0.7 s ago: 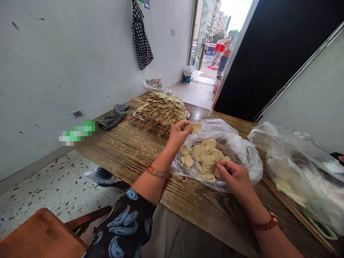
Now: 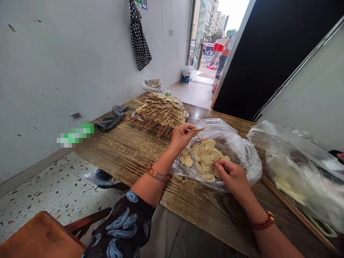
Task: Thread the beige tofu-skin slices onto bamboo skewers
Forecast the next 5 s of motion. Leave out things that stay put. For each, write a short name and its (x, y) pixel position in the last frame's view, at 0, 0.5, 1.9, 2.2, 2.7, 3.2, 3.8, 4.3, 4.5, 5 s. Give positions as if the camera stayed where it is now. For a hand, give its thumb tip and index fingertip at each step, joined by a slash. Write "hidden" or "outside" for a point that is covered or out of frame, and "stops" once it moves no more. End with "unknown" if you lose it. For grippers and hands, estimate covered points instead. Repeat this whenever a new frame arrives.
bamboo skewer loaded with tofu-skin slices: (207, 151) (207, 152) (207, 151) (208, 151) (208, 148) (206, 147) (208, 149) (210, 149) (214, 145) (226, 140)
beige tofu-skin slice: (197, 130) (196, 131) (201, 133) (202, 134) (205, 136) (203, 135) (206, 136) (209, 139) (212, 134) (225, 129)
left hand: (198, 132)/(197, 131) (196, 131)/(194, 130) (199, 134)/(198, 131) (200, 136)/(200, 129) (203, 131)/(205, 133) (206, 135)/(206, 135) (210, 138)/(211, 138) (212, 140)/(213, 140) (211, 137)/(212, 138) (211, 156)/(215, 152)
right hand: (215, 164)/(213, 169) (215, 164)/(213, 168) (215, 164)/(213, 169) (215, 164)/(213, 169) (217, 163)/(214, 167) (215, 163)/(211, 164) (215, 163)/(211, 165) (216, 161)/(215, 169) (222, 158)/(219, 164) (232, 153)/(227, 157)

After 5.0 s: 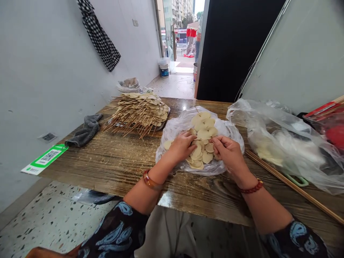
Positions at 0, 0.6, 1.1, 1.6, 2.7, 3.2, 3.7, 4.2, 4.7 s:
bamboo skewer loaded with tofu-skin slices: (205, 128) (207, 124) (210, 123) (197, 133) (188, 143) stops
beige tofu-skin slice: (202, 118) (206, 115) (208, 113) (193, 122) (183, 136) stops
beige tofu-skin slice: hidden (197, 135) (195, 135) (174, 123) (168, 120) (170, 120) (171, 123) (170, 124) (174, 125)
left hand: (196, 146)/(200, 141) (196, 145)/(204, 140) (197, 140)/(192, 137) (175, 124)/(172, 122) (167, 122)/(165, 120) (170, 123)/(169, 121) (171, 123)/(168, 121) (169, 122)/(166, 123) (173, 124)/(170, 124)
right hand: (212, 138)/(210, 144) (214, 136)/(211, 138) (215, 134)/(212, 137) (206, 147)/(204, 150) (200, 156)/(200, 160) stops

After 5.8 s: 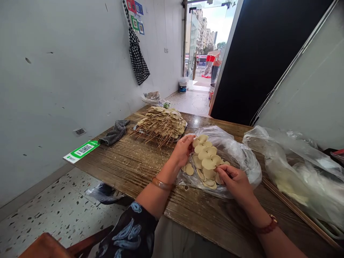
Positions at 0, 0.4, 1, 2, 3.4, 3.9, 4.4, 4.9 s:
bamboo skewer loaded with tofu-skin slices: (207, 154) (205, 158) (208, 153) (199, 147) (156, 100) (151, 114) (152, 113) hidden
left hand: (196, 137)/(196, 139) (202, 143)/(199, 143) (193, 134)/(200, 139) (185, 133)/(193, 138) unknown
right hand: (216, 169)/(215, 175) (215, 172)/(214, 177) (218, 169)/(215, 173) (215, 171)/(214, 171) (159, 106)/(162, 109) (162, 118)/(162, 119) (163, 112)/(166, 118) (216, 143)/(219, 150)

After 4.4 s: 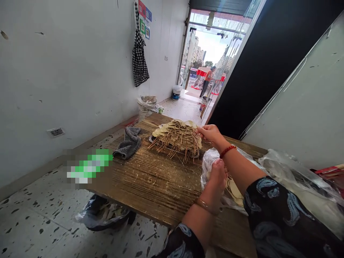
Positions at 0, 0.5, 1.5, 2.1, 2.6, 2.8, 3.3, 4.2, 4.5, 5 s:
bunch of bare bamboo skewers: (328, 227) (328, 227) (328, 227) outside outside outside (330, 228) (310, 216) (312, 215) (339, 238)
beige tofu-skin slice: hidden hidden (233, 169) (234, 156) (241, 163) (240, 164) (250, 175) (248, 179) (248, 174) (237, 164)
left hand: (226, 156)/(228, 160) (226, 153)/(230, 156) (234, 183)/(237, 182) (235, 158)/(229, 155) (241, 161)/(236, 161) (243, 163)/(238, 158) (260, 183)/(256, 179) (259, 183)/(255, 187) (254, 178)/(250, 182) (241, 167)/(237, 171)
right hand: (196, 128)/(198, 134) (255, 164)/(253, 169) (303, 219)/(299, 208) (309, 220)/(304, 218) (310, 218)/(306, 217) (317, 219)/(315, 217) (283, 204)/(281, 202) (276, 200)/(273, 199) (279, 200)/(277, 199) (312, 221)/(306, 217)

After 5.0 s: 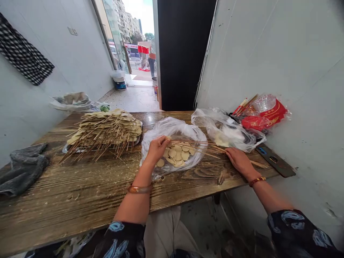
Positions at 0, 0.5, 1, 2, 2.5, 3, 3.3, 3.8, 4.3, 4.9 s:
single bamboo skewer: hidden hidden (206, 145) (218, 145) (188, 154) (190, 160) stops
left hand: (169, 140)/(168, 146) (174, 142)/(172, 149) (170, 137)/(173, 141) (167, 139)/(166, 137) (166, 138)/(165, 138) (165, 138)/(164, 138) (165, 138)/(162, 138) (165, 137)/(162, 138) (167, 138)/(164, 138) (171, 139)/(168, 139)
right hand: (226, 153)/(224, 152) (202, 153)/(201, 141) (206, 148)/(204, 143) (211, 139)/(208, 135) (179, 147)/(179, 148) (182, 153)/(174, 149) (179, 154)/(173, 153) (179, 154)/(172, 151) stops

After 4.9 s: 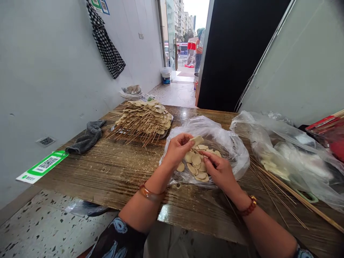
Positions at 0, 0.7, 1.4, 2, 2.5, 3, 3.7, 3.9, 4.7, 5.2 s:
single bamboo skewer: (216, 176) (215, 174) (216, 175) (218, 176) (215, 173) (225, 165) (225, 157) (225, 158) (207, 164) (206, 163)
beige tofu-skin slice: (197, 142) (195, 142) (198, 143) (204, 146) (195, 140) (211, 141) (219, 137) (218, 137) (200, 153) (199, 153)
beige tofu-skin slice: hidden hidden hidden hidden hidden hidden (191, 146) (189, 143) (182, 134) (182, 134)
left hand: (197, 142)/(194, 140) (195, 141)/(192, 141) (195, 143)/(192, 142) (204, 146)/(201, 146) (195, 138)/(194, 143) (203, 147)/(203, 146) (187, 155)/(190, 154) (190, 148)/(187, 147) (182, 132)/(179, 132) (182, 133)/(179, 132)
right hand: (204, 160)/(198, 153) (203, 161)/(198, 156) (204, 159)/(200, 160) (205, 156)/(201, 158) (203, 158)/(198, 159) (215, 149)/(209, 150) (222, 146)/(216, 144) (221, 147)/(215, 145) (205, 162)/(200, 162) (204, 162)/(200, 163)

